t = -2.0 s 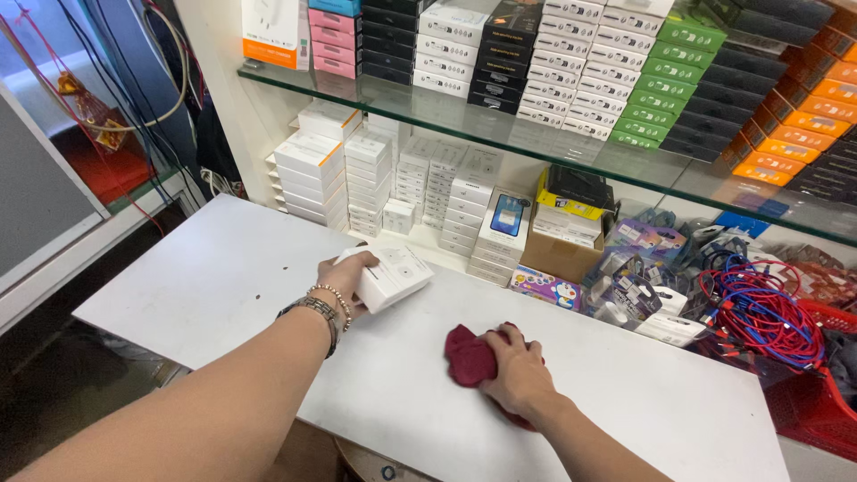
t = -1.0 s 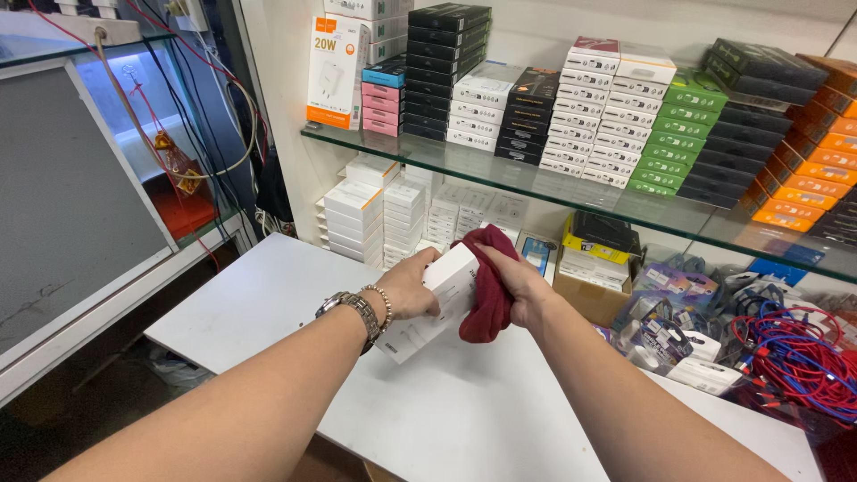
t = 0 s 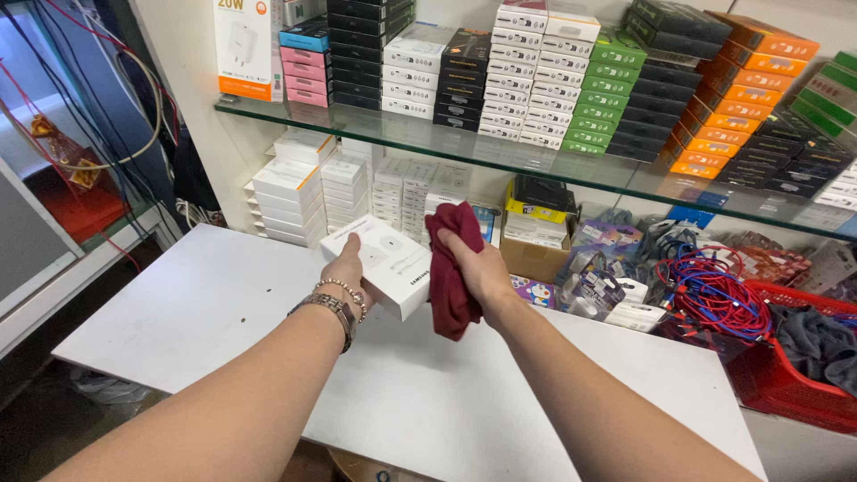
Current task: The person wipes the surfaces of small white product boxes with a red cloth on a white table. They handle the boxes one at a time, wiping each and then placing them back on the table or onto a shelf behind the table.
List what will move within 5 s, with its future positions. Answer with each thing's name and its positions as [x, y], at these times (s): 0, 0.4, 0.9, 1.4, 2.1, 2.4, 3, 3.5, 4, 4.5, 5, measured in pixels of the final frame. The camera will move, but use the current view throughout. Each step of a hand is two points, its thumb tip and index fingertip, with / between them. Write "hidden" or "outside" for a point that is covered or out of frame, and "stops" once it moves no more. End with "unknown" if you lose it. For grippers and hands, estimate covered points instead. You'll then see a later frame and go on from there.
dark red cloth: [453, 268] [474, 289] [479, 379] stops
white Samsung adapter box: [383, 264] [384, 271] [407, 263] [430, 224] [445, 186] stops
stack of white and blue Vivo charger boxes: [483, 225] [483, 225] [483, 225] [483, 225] [483, 225] [483, 225] [483, 225] [483, 225] [476, 222] [477, 225] [467, 258]
left hand: [353, 233]/[361, 245] [352, 241]/[354, 257] [393, 235]/[390, 233] [412, 243]/[412, 241] [429, 206]/[425, 213] [437, 197]/[431, 200] [414, 207]/[409, 223] [465, 236]/[462, 253] [469, 237]/[463, 256] [469, 225]/[459, 247] [447, 262]/[431, 297]
right hand: [438, 234]/[441, 244] [451, 273]/[474, 268] [436, 292]/[433, 284] [445, 246]/[440, 248] [451, 209]/[465, 200] [453, 194]/[466, 190] [507, 221]/[497, 228] [513, 253]/[498, 276] [498, 245]/[490, 260] [503, 234]/[493, 254] [493, 273]/[481, 289]

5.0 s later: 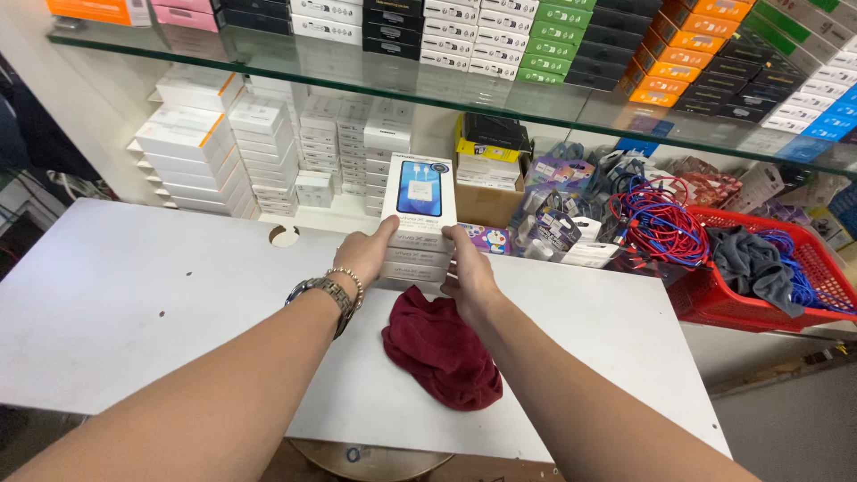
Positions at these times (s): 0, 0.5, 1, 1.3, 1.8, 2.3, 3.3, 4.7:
dark red cloth: [441, 348] [441, 348] [441, 348] [441, 348] [441, 348] [441, 348] [441, 348] [396, 212]
stack of white and blue Vivo charger boxes: [419, 214] [325, 271] [290, 269] stops
white and blue Vivo charger box: hidden [423, 209] [423, 209] [423, 209] [423, 209] [425, 208] [439, 212] [395, 281]
left hand: [396, 219]/[382, 257] [294, 287]/[293, 326] [262, 290]/[226, 292] [376, 226]/[366, 216] [409, 213]/[398, 223] [420, 221]/[413, 234] [422, 197]/[427, 210] [380, 210]/[409, 218]
right hand: [449, 229]/[436, 245] [357, 292]/[349, 312] [337, 294]/[354, 312] [409, 243]/[411, 254] [441, 222]/[443, 224] [421, 222]/[427, 228] [465, 199]/[453, 208] [389, 244]/[412, 206]

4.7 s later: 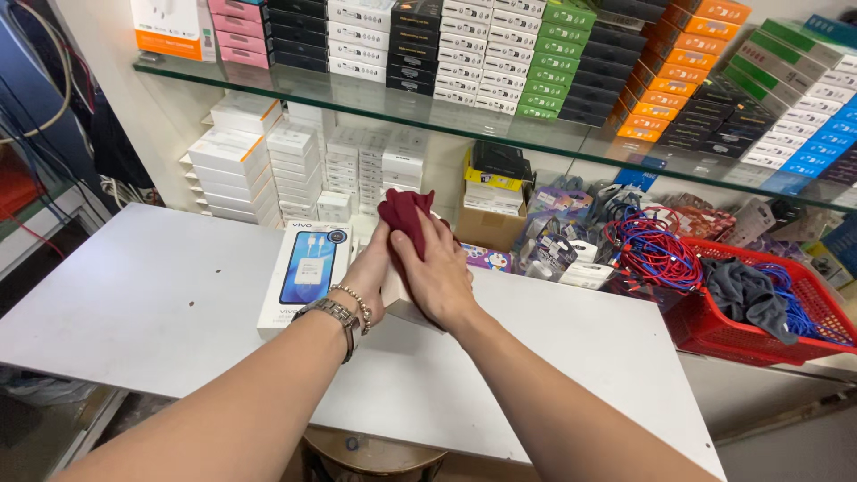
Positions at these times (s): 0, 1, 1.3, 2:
dark red cloth: [406, 218] [477, 225] [523, 247] [517, 179]
white and blue Vivo charger box: [402, 278] [445, 262] [448, 260] [454, 263]
left hand: [392, 213]/[417, 225] [469, 187]/[483, 208] [494, 229]/[435, 186] [501, 302]/[457, 211]
right hand: [397, 241]/[420, 213] [477, 215]/[469, 216] [554, 217]/[527, 215] [511, 172]/[533, 149]

